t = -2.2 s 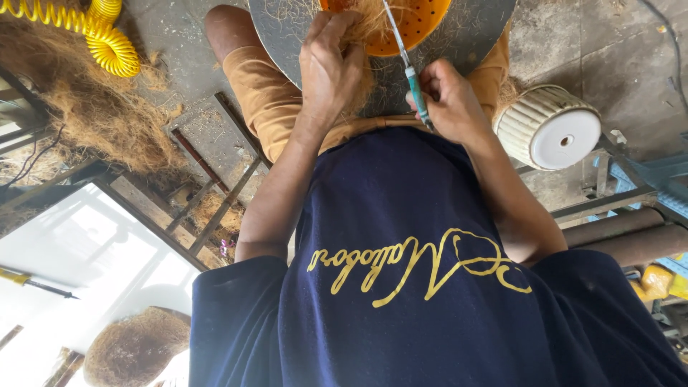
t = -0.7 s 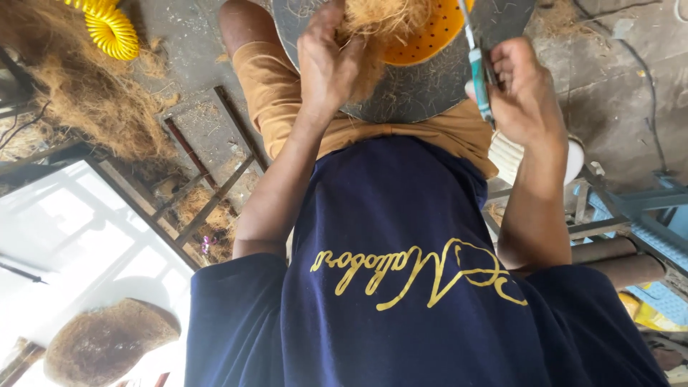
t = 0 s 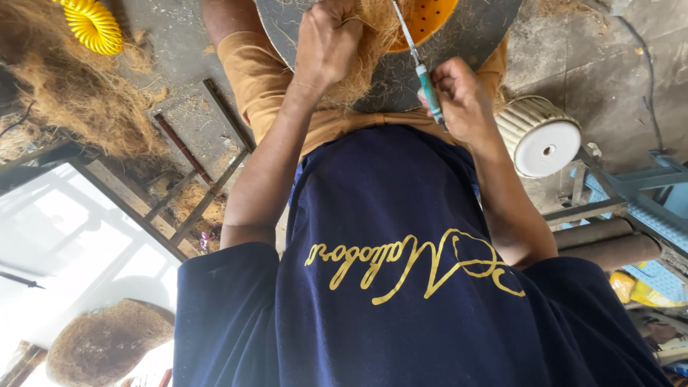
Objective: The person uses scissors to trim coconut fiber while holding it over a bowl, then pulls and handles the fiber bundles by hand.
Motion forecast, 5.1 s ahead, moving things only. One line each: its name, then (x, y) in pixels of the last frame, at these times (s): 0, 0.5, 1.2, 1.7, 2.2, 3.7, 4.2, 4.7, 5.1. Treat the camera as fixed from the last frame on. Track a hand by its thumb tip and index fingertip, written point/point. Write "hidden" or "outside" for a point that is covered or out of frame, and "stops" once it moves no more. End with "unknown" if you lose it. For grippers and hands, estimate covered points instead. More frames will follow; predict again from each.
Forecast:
teal-handled scissors: (419, 65) (422, 78) (420, 67) (424, 65) (426, 61) outside stops
coconut fiber bundle: (371, 38) (383, 44) (375, 40) (379, 31) (380, 10) outside outside (358, 4) (377, 2)
left hand: (347, 34)/(347, 41) (352, 42)/(363, 49) (352, 34)/(349, 35) (350, 39)/(347, 39) (356, 31)/(349, 28) (377, 17)/outside (348, 7)/(351, 1) (350, 2)/outside outside/(344, 4)
right hand: (424, 91)/(432, 86) (412, 112)/(422, 101) (407, 93)/(433, 90) (417, 100)/(434, 93) (422, 93)/(442, 77) unknown

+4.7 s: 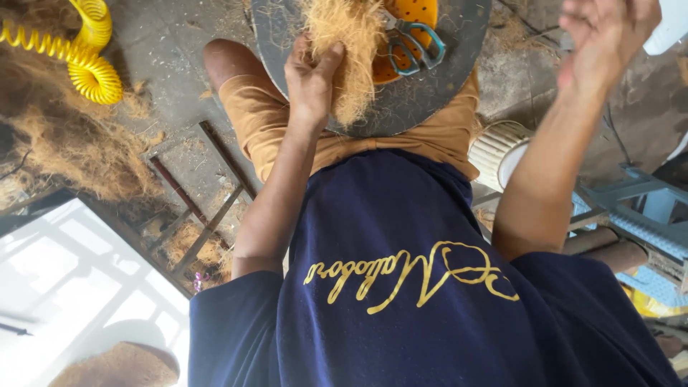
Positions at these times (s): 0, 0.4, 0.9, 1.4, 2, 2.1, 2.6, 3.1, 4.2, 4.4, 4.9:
teal-handled scissors: (400, 34) (400, 34) (400, 34) (409, 56) (418, 78) (408, 85) (402, 86) (405, 87) (408, 88) (410, 94) (401, 90)
coconut fiber bundle: (346, 45) (362, 43) (354, 38) (344, 13) (361, 20) (361, 22) (362, 38) (364, 44) (360, 47) (359, 44) (358, 50)
left hand: (339, 44)/(322, 43) (345, 39)/(334, 46) (363, 78)/(356, 71) (326, 38)/(329, 40) (342, 26)/(340, 38) (345, 30)/(343, 44) (350, 41)/(348, 33) (346, 49)/(346, 44) (347, 49)/(352, 30) (345, 38)/(348, 46) (352, 48)/(341, 29)
right hand: outside (512, 75)/(524, 48) (366, 73)/(366, 42) (410, 38)/(400, 11) (422, 108)/(413, 87) (411, 112)/(405, 93) (400, 110)/(397, 92) (408, 114)/(401, 91) (410, 118)/(408, 91) (412, 122)/(405, 96) (401, 117)/(398, 94)

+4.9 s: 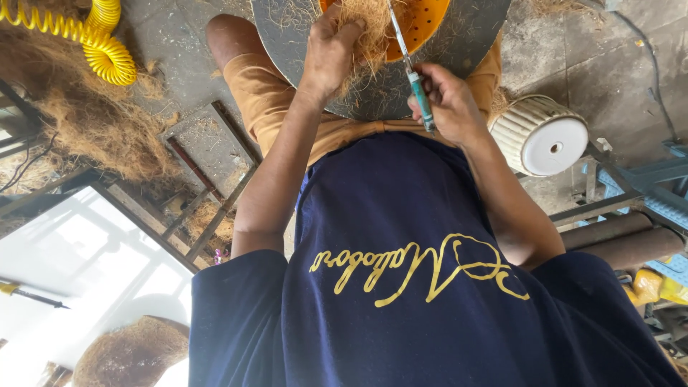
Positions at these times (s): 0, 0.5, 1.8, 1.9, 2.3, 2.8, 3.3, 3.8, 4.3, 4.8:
teal-handled scissors: (411, 71) (421, 90) (413, 83) (413, 80) (405, 82) (406, 77) stops
left hand: (358, 24)/(347, 1) (362, 36)/(353, 43) (362, 29)/(349, 16) (359, 26)/(345, 14) (367, 25)/(344, 12) (367, 22)/(362, 22) (367, 24)/(347, 15) (368, 20)/(347, 7) (366, 21)/(342, 24) (367, 29)/(352, 19)
right hand: (411, 100)/(408, 74) (417, 115)/(406, 99) (394, 111)/(406, 103) (399, 110)/(405, 95) (395, 105)/(398, 98) (394, 102)/(395, 89) (392, 103)/(404, 97) (400, 94)/(404, 86) (391, 94)/(399, 90) (392, 104)/(409, 96)

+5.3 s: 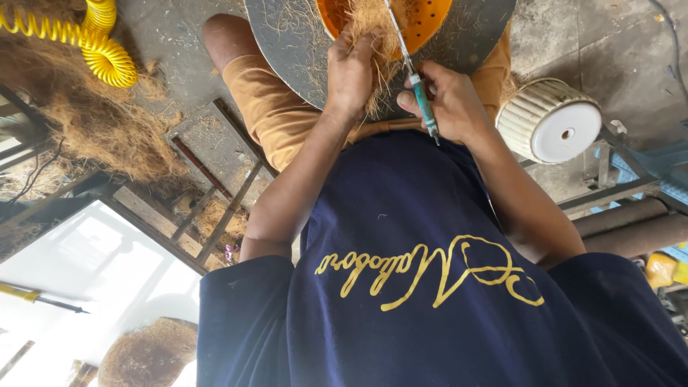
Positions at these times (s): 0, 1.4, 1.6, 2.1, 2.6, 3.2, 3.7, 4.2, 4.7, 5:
coconut fiber bundle: (372, 28) (374, 35) (370, 34) (369, 37) (371, 39) (381, 46) (366, 34) (363, 41) (370, 46) (370, 54)
left hand: (369, 35)/(360, 18) (375, 36)/(375, 46) (363, 24)/(358, 29) (367, 28)/(360, 38) (369, 24)/(344, 10) (376, 29)/(372, 19) (357, 16)/(342, 4) (364, 22)/(340, 6) (362, 24)/(344, 43) (377, 34)/(359, 52)

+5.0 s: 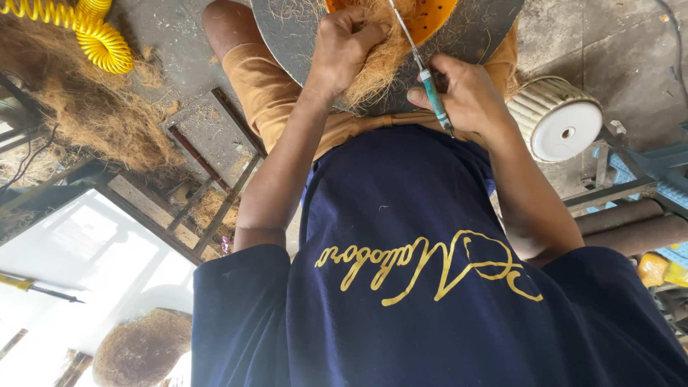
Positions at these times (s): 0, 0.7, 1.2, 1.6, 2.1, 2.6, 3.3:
teal-handled scissors: (423, 70) (431, 70) (436, 68) (447, 36) (442, 39) (434, 64) (427, 67)
coconut fiber bundle: (378, 45) (382, 45) (386, 37) (394, 46) (382, 10) (370, 18) (372, 22)
left hand: (386, 24)/(368, 43) (392, 20)/(379, 8) (395, 17)/(375, 10) (409, 34)/(388, 12) (374, 14)/outside (364, 13)/outside (369, 16)/outside
right hand: (409, 97)/(425, 81) (419, 99)/(429, 86) (418, 100)/(425, 86) (417, 48)/(432, 20) (420, 59)/(432, 32) (421, 95)/(432, 73) (412, 96)/(424, 79)

